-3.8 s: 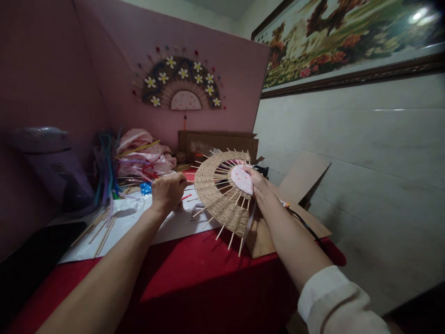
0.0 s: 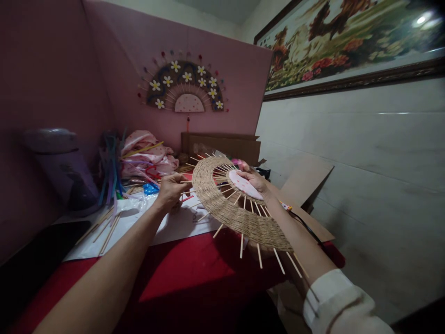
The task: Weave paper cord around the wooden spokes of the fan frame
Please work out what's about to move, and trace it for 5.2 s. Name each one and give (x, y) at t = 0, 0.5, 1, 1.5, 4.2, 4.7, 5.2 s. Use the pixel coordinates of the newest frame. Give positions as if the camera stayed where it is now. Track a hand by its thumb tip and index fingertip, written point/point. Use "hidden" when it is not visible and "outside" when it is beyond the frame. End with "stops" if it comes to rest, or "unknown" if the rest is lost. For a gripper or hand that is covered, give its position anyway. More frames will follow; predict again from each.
woven fan frame with wooden spokes: (231, 198) (212, 194) (214, 164) (218, 152) (200, 187) (197, 184) (195, 182)
right hand: (237, 174)/(233, 171) (231, 172)/(228, 169) (237, 169)/(236, 164) (240, 166)/(243, 164) unknown

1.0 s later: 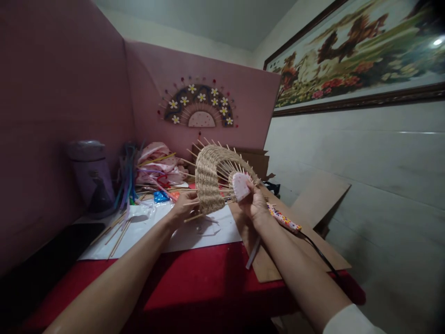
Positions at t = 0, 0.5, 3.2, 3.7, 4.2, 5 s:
woven fan frame with wooden spokes: (222, 176) (227, 165) (207, 198) (205, 195) (203, 193) (199, 189)

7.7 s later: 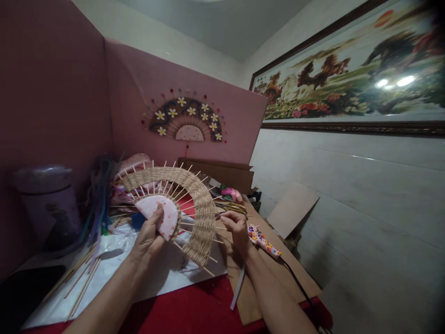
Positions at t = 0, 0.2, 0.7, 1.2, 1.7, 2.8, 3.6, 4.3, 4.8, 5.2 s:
woven fan frame with wooden spokes: (174, 202) (175, 204) (176, 200) (174, 196) (164, 189) (164, 186) (151, 180) (174, 174) (187, 170) (182, 170)
left hand: (163, 208)/(164, 204) (162, 209)/(166, 203) (163, 208)/(165, 199) (165, 207)/(168, 198) (161, 207)/(167, 198) (183, 215)/(185, 208) (180, 211)/(180, 204) (189, 202)/(192, 198) (193, 188)/(195, 188) (186, 185)/(187, 185)
right hand: (222, 217)/(219, 220) (221, 217)/(218, 218) (220, 218)/(220, 218) (220, 221)/(218, 215) (217, 218)/(215, 220) (227, 210)/(225, 214) (227, 214)/(224, 212) (230, 212)/(230, 207) (234, 211)/(239, 210) unknown

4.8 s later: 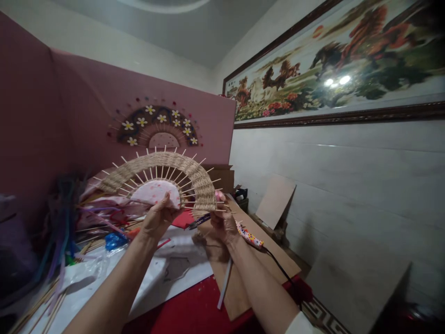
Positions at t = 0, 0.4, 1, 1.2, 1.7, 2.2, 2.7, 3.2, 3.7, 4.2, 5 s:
woven fan frame with wooden spokes: (160, 179) (155, 180) (153, 182) (152, 181) (155, 184) (153, 183) (143, 175) (146, 173) (146, 173) (147, 174) (149, 175)
left hand: (169, 196)/(170, 196) (162, 195)/(162, 195) (159, 195)/(157, 196) (158, 194)/(157, 195) (155, 195)/(154, 194) (154, 195)/(153, 195) (156, 195)/(157, 194) (159, 194)/(162, 193) (159, 194)/(163, 192) stops

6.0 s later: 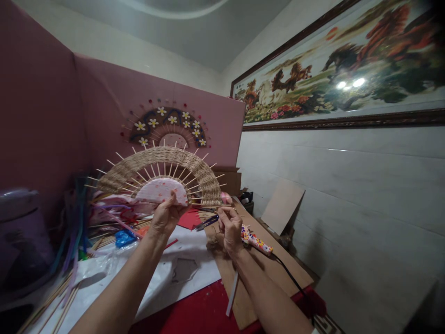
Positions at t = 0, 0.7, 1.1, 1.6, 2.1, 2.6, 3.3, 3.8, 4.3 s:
woven fan frame with wooden spokes: (162, 174) (166, 175) (167, 178) (161, 177) (158, 177) (166, 184) (187, 190) (185, 187) (157, 185)
left hand: (175, 192)/(176, 194) (174, 192)/(176, 193) (175, 194)/(175, 192) (170, 194)/(171, 194) (167, 195)/(168, 197) (170, 200)/(170, 199) (192, 203)/(205, 206) (189, 202)/(211, 211) (188, 200)/(198, 201)
right hand: (221, 209)/(220, 213) (220, 208)/(219, 213) (220, 211)/(218, 212) (224, 212)/(223, 214) (226, 213)/(223, 214) (220, 215)/(217, 214) (210, 217)/(208, 220) (207, 224)/(200, 229) (215, 216)/(212, 211)

